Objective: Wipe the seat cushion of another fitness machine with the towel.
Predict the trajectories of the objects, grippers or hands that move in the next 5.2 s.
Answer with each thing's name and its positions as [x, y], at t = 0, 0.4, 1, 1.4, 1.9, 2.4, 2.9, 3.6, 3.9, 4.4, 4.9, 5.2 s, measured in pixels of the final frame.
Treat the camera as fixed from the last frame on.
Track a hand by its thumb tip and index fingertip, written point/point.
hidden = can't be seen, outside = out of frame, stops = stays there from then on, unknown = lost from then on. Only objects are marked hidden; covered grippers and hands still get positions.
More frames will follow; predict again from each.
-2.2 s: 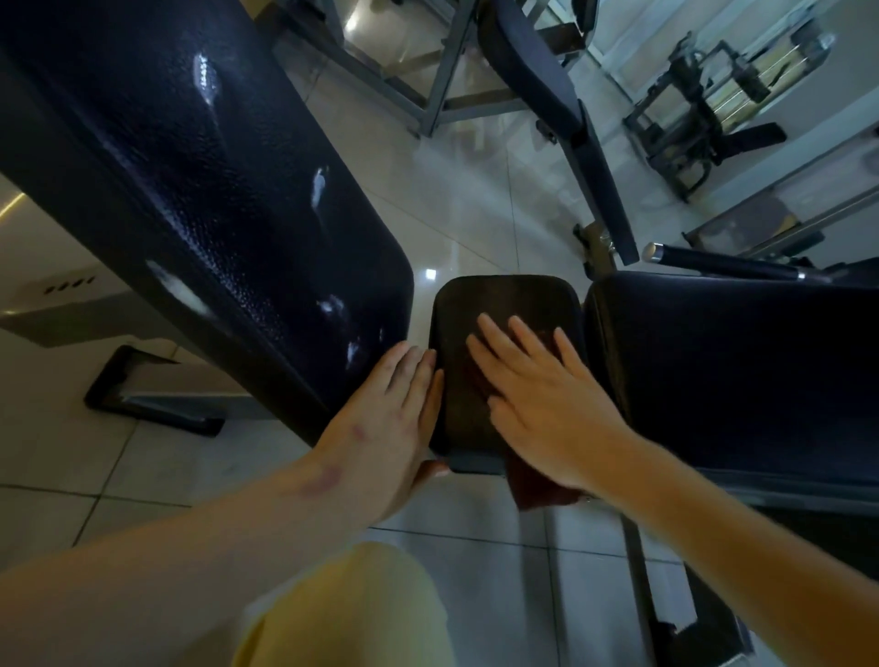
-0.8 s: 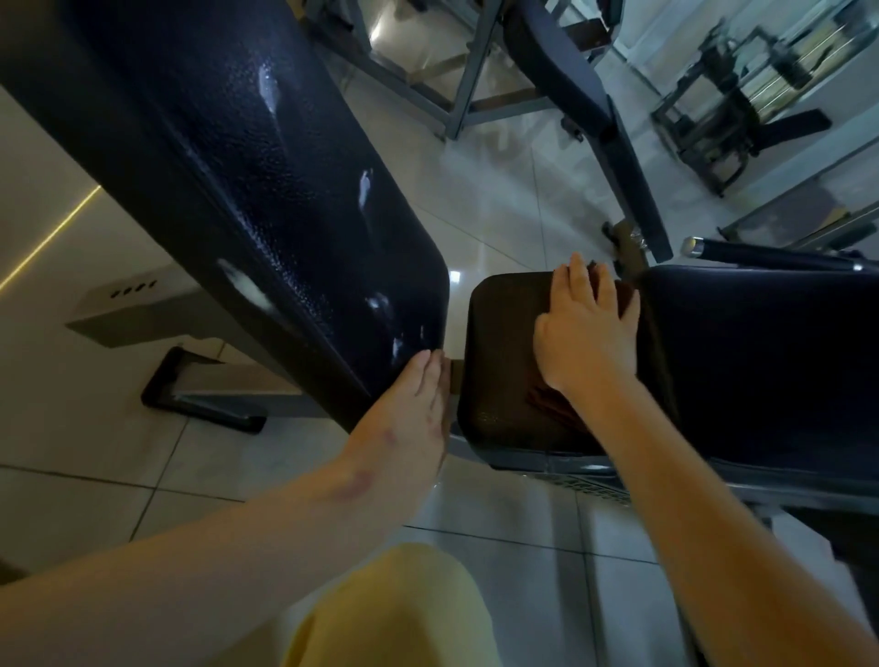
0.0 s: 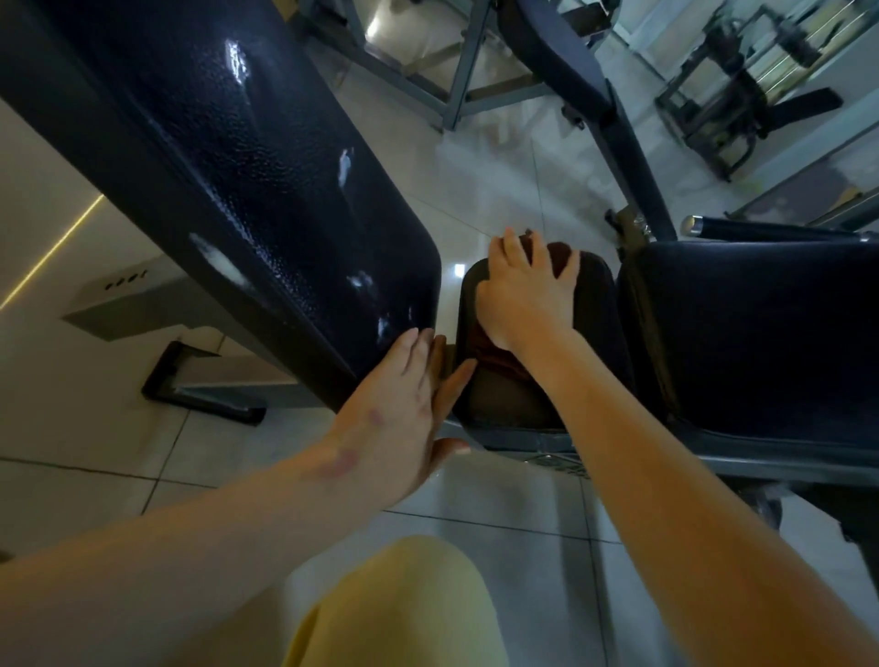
dark red towel: [516, 319] [579, 354] [567, 350] [510, 397] [485, 338] [537, 328] [513, 421] [545, 368] [553, 365] [553, 318] [528, 312] [512, 351]
left hand: [474, 433]/[480, 343] [477, 412]/[488, 336] [440, 430]/[458, 360] [424, 420]/[452, 356] [426, 424]/[454, 358] [424, 412]/[443, 354] [418, 417]/[448, 355] [430, 413]/[455, 350] [433, 413]/[456, 348] [478, 409]/[471, 328] [445, 412]/[449, 338] [429, 414]/[451, 346]
right hand: [486, 280]/[498, 232] [546, 298]/[550, 243] [527, 296]/[518, 242] [472, 351]/[465, 292] [458, 306]/[469, 251] [502, 281]/[507, 231] [462, 375]/[453, 311] [499, 324]/[500, 263] [508, 307]/[519, 250] [521, 270]/[529, 223] [501, 269]/[512, 221] [484, 302]/[477, 250]

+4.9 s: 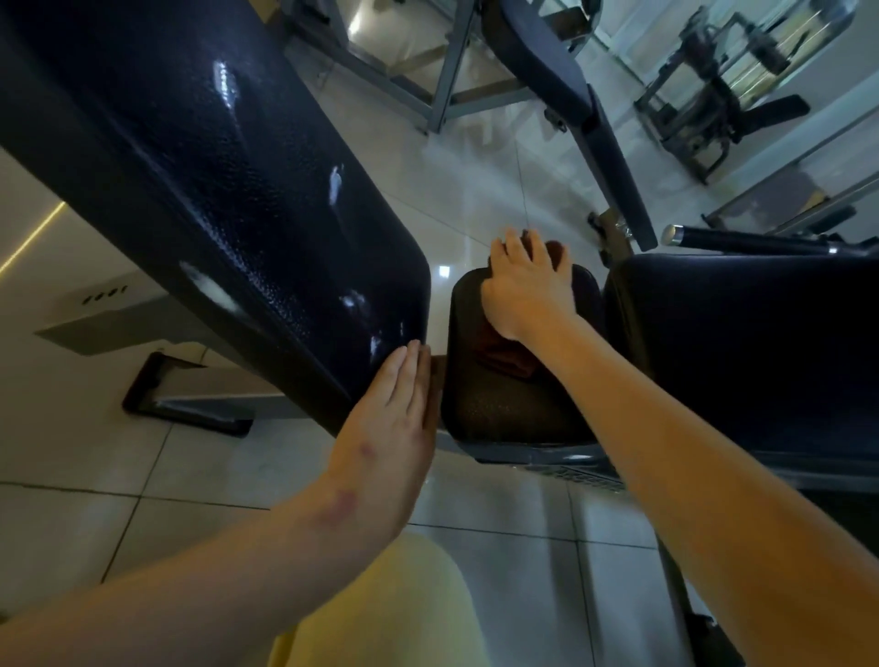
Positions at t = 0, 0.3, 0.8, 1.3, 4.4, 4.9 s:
dark red towel: [516, 323] [502, 363] [469, 416] [542, 405] hidden hidden
left hand: [437, 427]/[440, 353] [421, 429]/[442, 361] [409, 435]/[443, 368] [468, 430]/[486, 339] [575, 416]/[611, 371] [575, 415]/[608, 368]
right hand: [490, 281]/[501, 233] [474, 315]/[467, 262] [428, 386]/[429, 324] [490, 404]/[515, 341] unknown

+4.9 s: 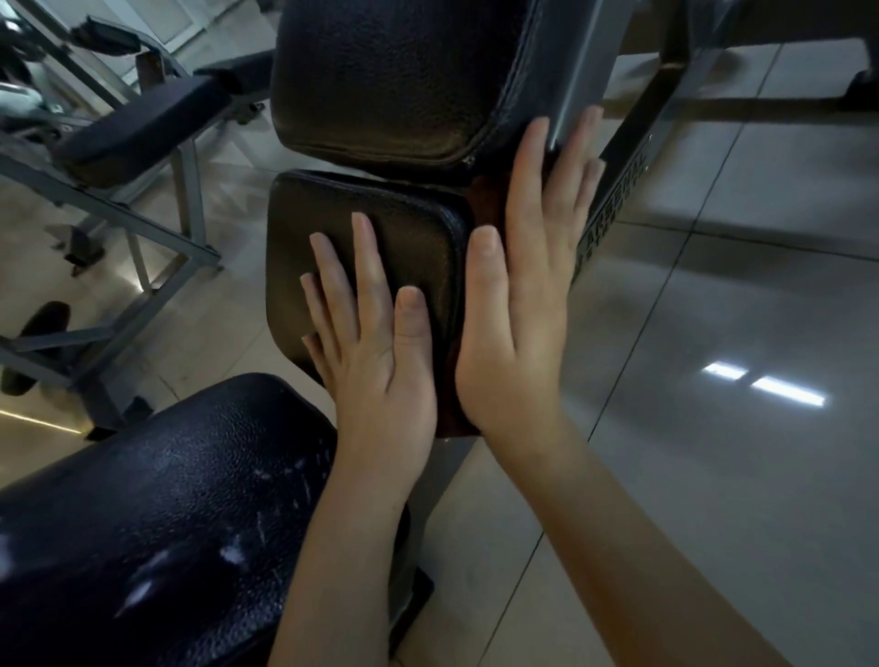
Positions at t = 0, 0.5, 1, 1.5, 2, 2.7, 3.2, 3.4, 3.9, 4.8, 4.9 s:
dark red towel: hidden [477, 275] [480, 291] [480, 274] [465, 252] [460, 285] [572, 60] [334, 36] [341, 230] [359, 274] [406, 295]
left hand: [404, 289]/[353, 212] [408, 281]/[360, 212] [408, 281]/[361, 211] [402, 279]/[359, 209] [403, 269]/[358, 212] [432, 290]/[363, 206] [410, 266]/[333, 205] [402, 292]/[314, 262] [410, 331]/[311, 309] [455, 361]/[302, 338] [460, 396]/[305, 350]

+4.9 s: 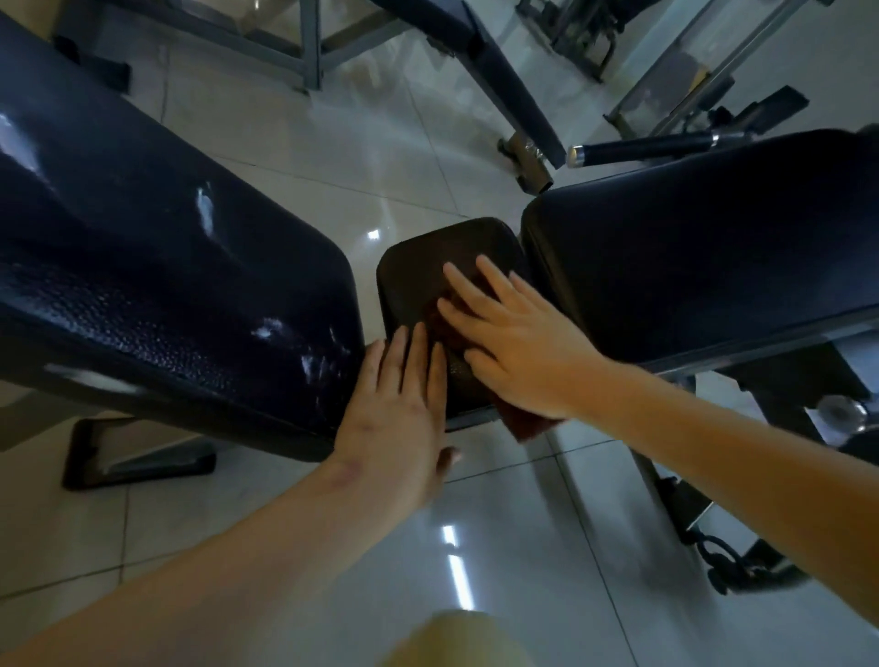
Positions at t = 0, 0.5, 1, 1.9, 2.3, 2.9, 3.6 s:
dark red towel: [505, 364] [421, 321] [429, 295] [464, 392] [545, 390] [520, 386] [507, 374]
left hand: [469, 427]/[438, 322] [385, 427]/[405, 353] [352, 430]/[380, 386] [395, 362]/[405, 339] [488, 364]/[509, 300] [506, 353]/[523, 311] [480, 380]/[453, 312]
right hand: [456, 342]/[434, 288] [379, 295]/[363, 249] [398, 263]/[396, 215] [422, 344]/[414, 285] [525, 398]/[587, 381] [509, 388]/[560, 368] [475, 308]/[490, 247]

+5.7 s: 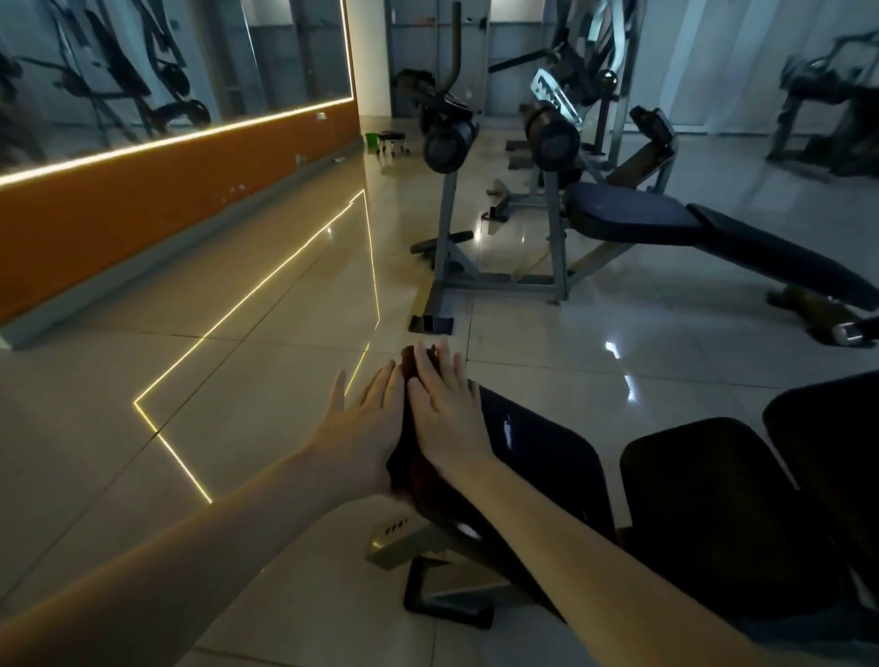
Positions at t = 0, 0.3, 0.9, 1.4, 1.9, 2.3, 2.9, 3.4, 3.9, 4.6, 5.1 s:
dark red towel: [429, 429] [435, 368] [451, 376] [454, 479] [467, 468] [472, 423] [490, 516] [467, 484] [472, 407] [475, 466] [451, 433]
left hand: [406, 470]/[398, 360] [427, 466]/[402, 368] [436, 363]/[439, 342] [443, 374]/[443, 348] [450, 389]/[447, 354] [467, 397]/[471, 358] [455, 402]/[459, 368] [454, 409]/[461, 368] [449, 405]/[456, 355] [454, 390]/[450, 354] [452, 387]/[446, 348]
right hand: [415, 373]/[420, 334] [418, 356]/[431, 326] [436, 353]/[455, 322] [431, 430]/[449, 380] [450, 419]/[463, 369] [451, 383]/[470, 344] [463, 475]/[474, 420] [452, 421]/[469, 375] [453, 387]/[471, 354] [467, 421]/[469, 374] [443, 396]/[453, 354]

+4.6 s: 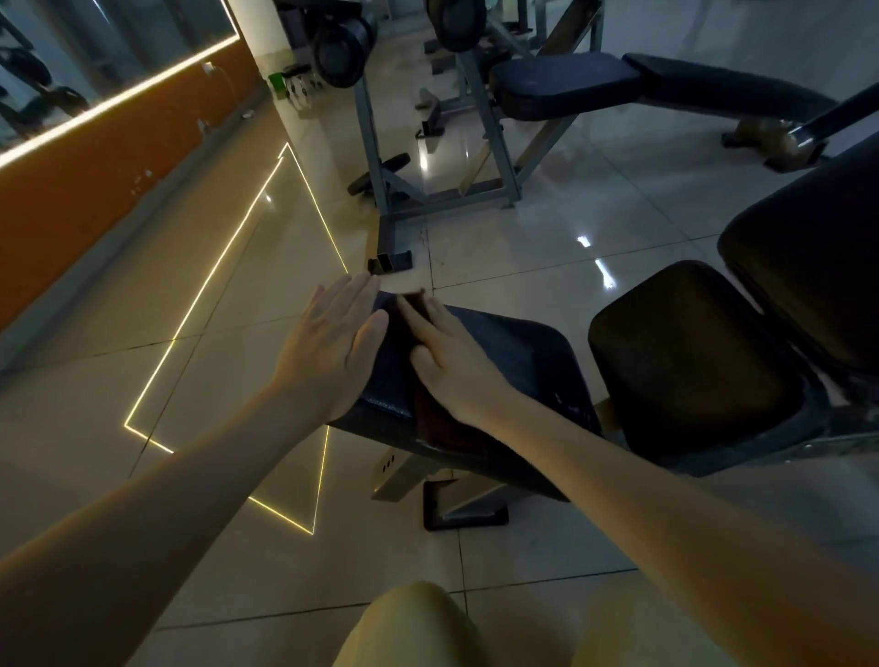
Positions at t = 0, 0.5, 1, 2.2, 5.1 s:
dark red towel: [434, 382] [402, 357] [429, 326] [441, 330] [347, 368]
left hand: [379, 309]/[375, 275] [377, 306]/[370, 269] [377, 306]/[371, 269] [390, 319]/[390, 274] [341, 342]/[330, 295]
right hand: [413, 339]/[404, 291] [380, 321]/[381, 274] [399, 306]/[405, 297] [434, 305]/[445, 285] [347, 346]/[383, 297]

